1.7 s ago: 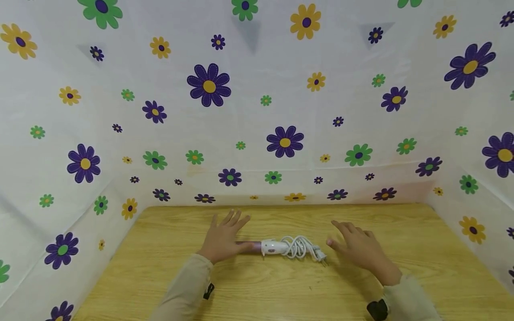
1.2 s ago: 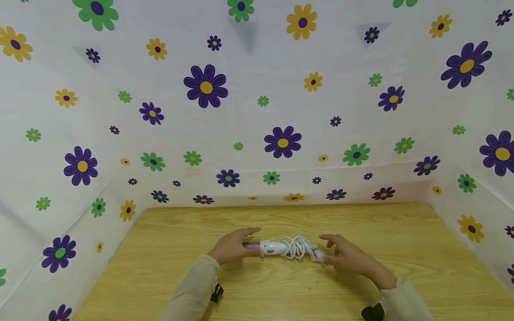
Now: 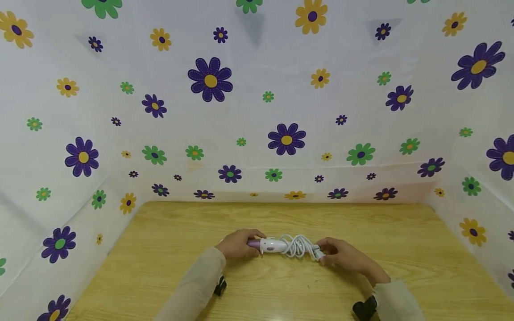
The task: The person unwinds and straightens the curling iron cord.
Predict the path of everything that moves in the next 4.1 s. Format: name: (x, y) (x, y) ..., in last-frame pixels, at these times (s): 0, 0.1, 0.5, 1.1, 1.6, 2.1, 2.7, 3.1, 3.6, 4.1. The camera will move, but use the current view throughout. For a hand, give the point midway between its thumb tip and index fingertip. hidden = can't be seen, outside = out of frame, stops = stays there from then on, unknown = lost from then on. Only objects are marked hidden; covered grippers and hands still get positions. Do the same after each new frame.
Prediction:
right hand: (315, 249) (316, 248) (314, 251) (314, 247) (312, 246) (308, 244) (310, 237) stops

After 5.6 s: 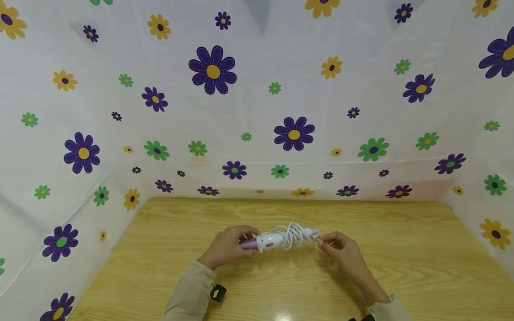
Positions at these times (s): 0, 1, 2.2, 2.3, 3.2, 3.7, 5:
white and purple curling iron with cord: (271, 240) (269, 241) (271, 240) (271, 240) (271, 242) (271, 244) (278, 260)
left hand: (260, 241) (260, 243) (261, 242) (262, 242) (261, 244) (260, 245) (267, 257)

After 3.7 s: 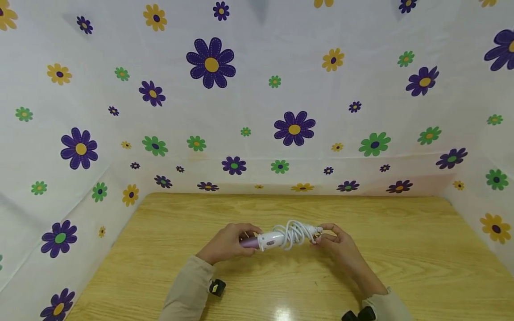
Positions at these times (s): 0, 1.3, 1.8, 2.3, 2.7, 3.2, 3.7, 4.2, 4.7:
white and purple curling iron with cord: (271, 239) (278, 255) (271, 246) (267, 240) (267, 240) (269, 242) (269, 246) (266, 242) (261, 237)
left hand: (260, 240) (267, 253) (260, 244) (256, 240) (256, 241) (258, 243) (258, 246) (255, 242) (249, 237)
right hand: (315, 231) (315, 233) (322, 233) (325, 240) (326, 244) (329, 239) (334, 230) (345, 237) (362, 246)

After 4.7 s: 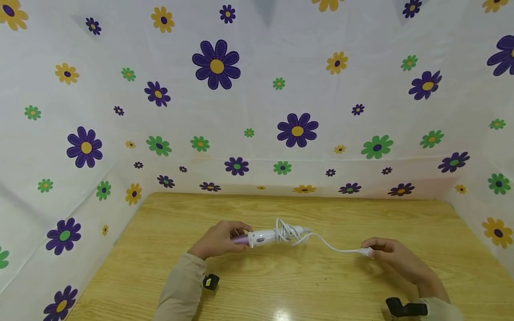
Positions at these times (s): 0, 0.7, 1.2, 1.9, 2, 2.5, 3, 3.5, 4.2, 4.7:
right hand: (363, 248) (368, 244) (366, 244) (368, 239) (366, 236) (332, 235) (318, 239) (330, 227) (356, 243) (350, 244)

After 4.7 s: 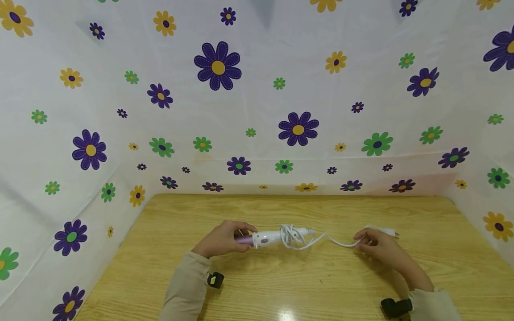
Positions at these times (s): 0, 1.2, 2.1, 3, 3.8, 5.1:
right hand: (353, 240) (325, 241) (349, 234) (376, 240) (346, 234) (329, 234)

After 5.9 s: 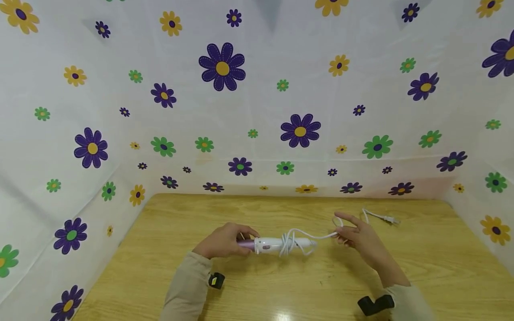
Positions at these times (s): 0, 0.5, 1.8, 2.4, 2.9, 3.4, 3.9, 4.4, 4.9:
right hand: (334, 218) (364, 232) (355, 240) (347, 237) (318, 251) (308, 255) (313, 254) (320, 241) (335, 232)

